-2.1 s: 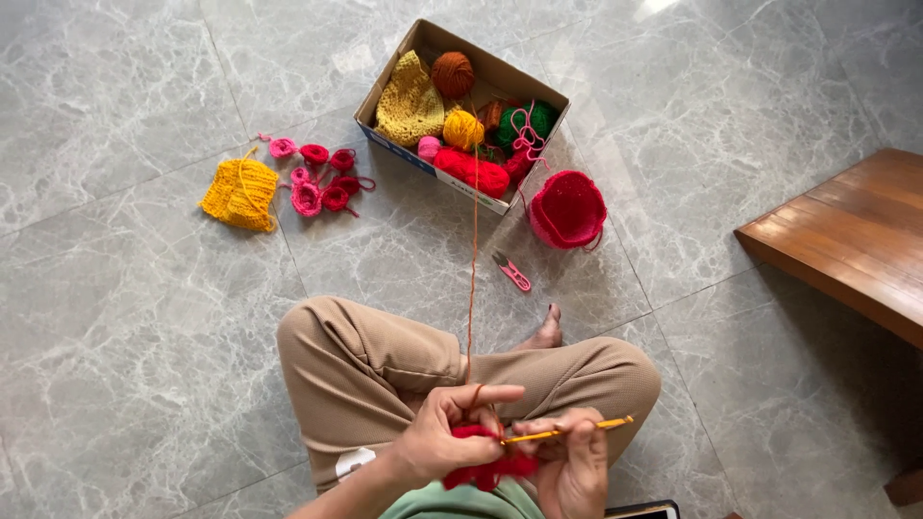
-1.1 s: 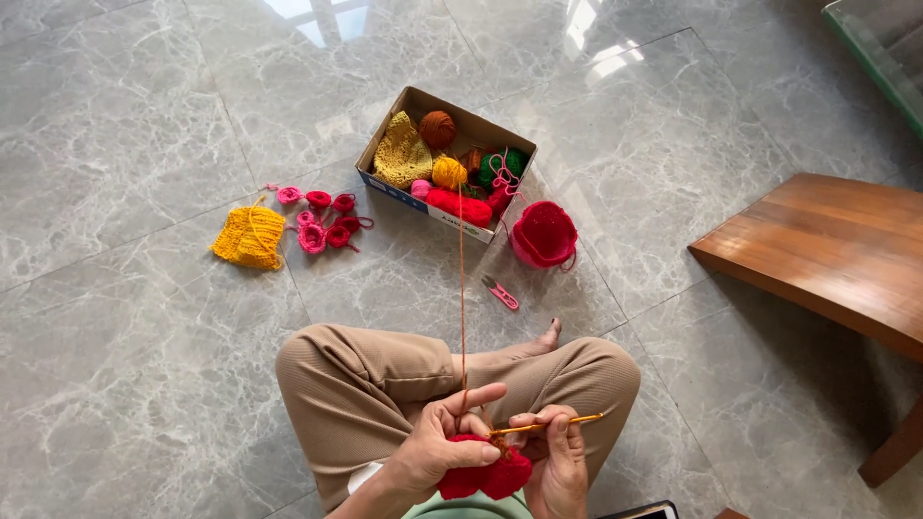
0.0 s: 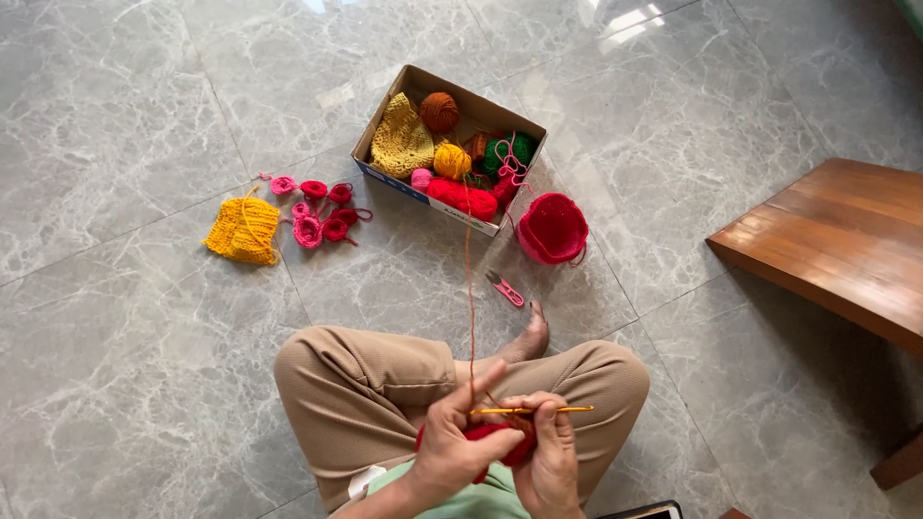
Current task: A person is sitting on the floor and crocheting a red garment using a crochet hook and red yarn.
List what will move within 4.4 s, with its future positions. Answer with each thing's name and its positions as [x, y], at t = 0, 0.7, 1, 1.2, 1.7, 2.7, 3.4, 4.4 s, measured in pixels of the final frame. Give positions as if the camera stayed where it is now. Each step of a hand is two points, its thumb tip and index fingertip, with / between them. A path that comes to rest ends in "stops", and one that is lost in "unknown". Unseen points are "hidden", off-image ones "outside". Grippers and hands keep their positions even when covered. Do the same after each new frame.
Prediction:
gold crochet hook: [532, 411] [551, 412] [547, 411] [550, 416] [557, 422] [529, 453] [558, 437] [542, 453]
red crochet piece: [483, 441] [504, 446] [504, 452] [507, 448] [496, 461] [479, 472] [508, 449] [486, 455]
left hand: [514, 442]/[506, 369] [460, 411]/[481, 412] [481, 451]/[485, 360] [504, 471]/[469, 350] [494, 452]/[499, 377] [494, 449]/[498, 380] [501, 452]/[504, 377] [497, 442]/[485, 352]
right hand: [552, 411]/[531, 406] [568, 411]/[550, 407] [567, 411]/[547, 405] [567, 417]/[546, 412] [573, 424]/[549, 422] [524, 464]/[521, 448] [570, 444]/[548, 430] [542, 463]/[533, 443]

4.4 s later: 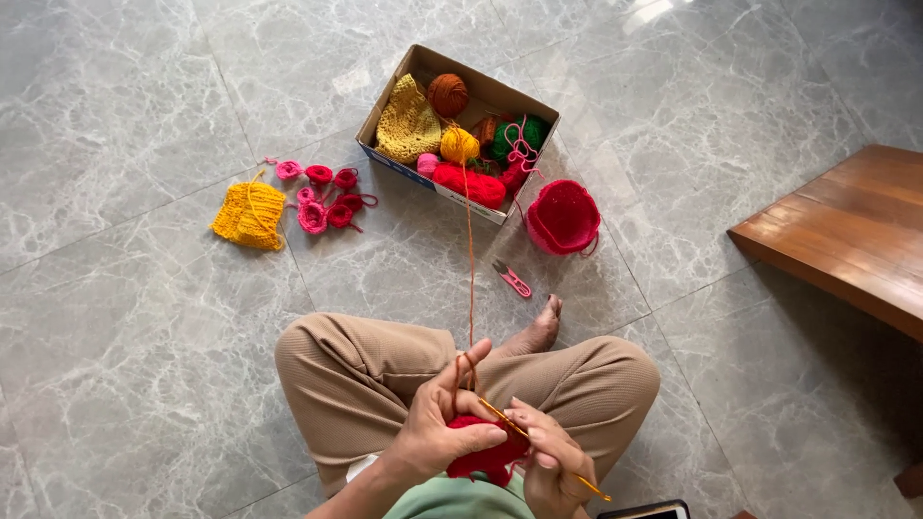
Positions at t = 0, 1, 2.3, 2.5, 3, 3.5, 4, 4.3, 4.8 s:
gold crochet hook: [544, 450] [538, 448] [555, 415] [553, 424] [559, 437] [552, 434] [577, 461] [575, 464] [548, 418]
red crochet piece: [486, 450] [481, 455] [510, 446] [506, 455] [509, 461] [501, 460] [486, 461] [475, 462] [507, 455]
left hand: [498, 437]/[487, 345] [488, 442]/[499, 368] [510, 442]/[518, 395] [513, 440]/[516, 378] [518, 445]/[507, 368] [508, 435]/[513, 376] [493, 447]/[506, 389] [478, 447]/[502, 401] [521, 451]/[510, 354]
right hand: [543, 460]/[534, 439] [533, 460]/[527, 438] [567, 418]/[545, 408] [558, 430]/[540, 416] [557, 441]/[544, 426] [550, 446]/[541, 426] [585, 475]/[567, 449] [587, 482]/[566, 457] [559, 425]/[538, 416]

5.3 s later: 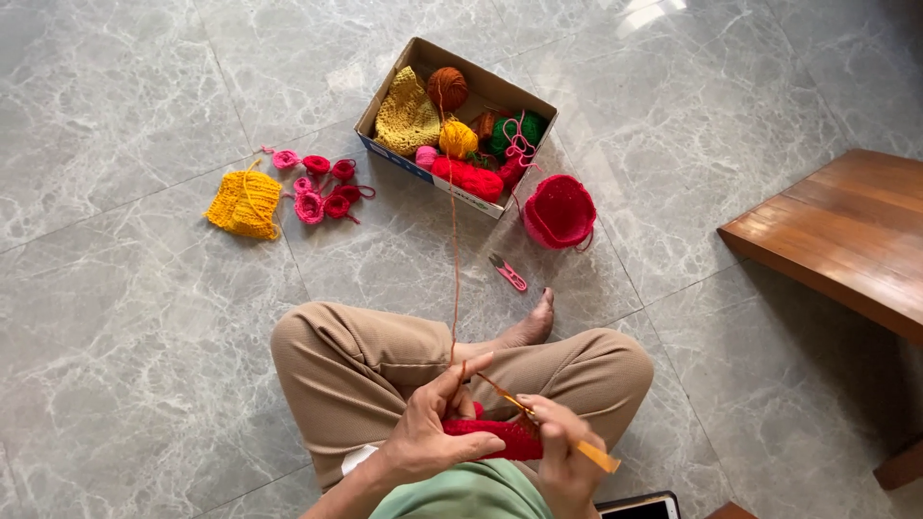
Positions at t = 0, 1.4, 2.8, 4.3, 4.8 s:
gold crochet hook: [560, 430] [575, 411] [565, 409] [541, 473] [580, 470]
red crochet piece: [498, 438] [536, 436] [526, 449] [475, 426] [492, 450]
left hand: [497, 443]/[492, 358] [506, 432]/[468, 324] [523, 467]/[477, 350] [492, 430]/[486, 354] [492, 445]/[507, 378]
right hand: [548, 422]/[537, 410] [598, 406]/[572, 405] [590, 408]/[563, 405] [515, 445]/[521, 436] [589, 485]/[567, 456]

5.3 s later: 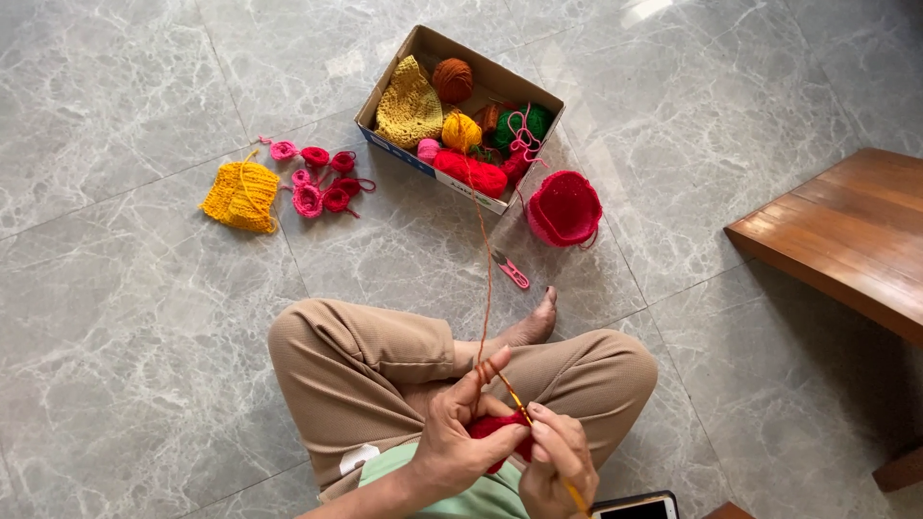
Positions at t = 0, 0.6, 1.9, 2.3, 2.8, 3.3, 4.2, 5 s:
gold crochet hook: [549, 454] [586, 430] [570, 434] [552, 445] [577, 464] [566, 414] [571, 416] [570, 467]
red crochet piece: [499, 435] [492, 447] [519, 448] [495, 461] [460, 472] [518, 440] [507, 453] [505, 453]
left hand: [518, 434]/[510, 355] [491, 438]/[509, 396] [521, 426]/[484, 331] [503, 445]/[513, 349] [464, 461]/[516, 394] [518, 439]/[517, 349] [499, 447]/[516, 385] [504, 440]/[514, 383]
right hand: [538, 443]/[541, 430] [603, 436]/[581, 427] [574, 444]/[558, 424] [549, 460]/[541, 437] [595, 472]/[567, 458] [574, 422]/[556, 408] [588, 413]/[567, 411] [575, 482]/[559, 452]

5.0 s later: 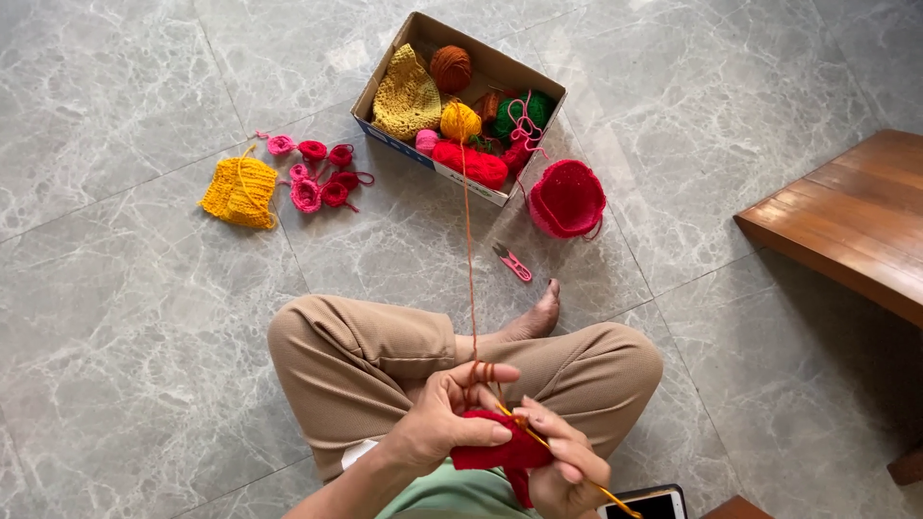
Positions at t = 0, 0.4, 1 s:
gold crochet hook: [568, 463] [558, 429] [576, 429]
red crochet piece: [502, 448] [506, 452] [544, 436]
left hand: [501, 435]/[511, 377] [515, 448]/[524, 402] [454, 425]/[456, 403]
right hand: [572, 478]/[557, 448] [576, 438]/[554, 425] [600, 425]/[573, 425]

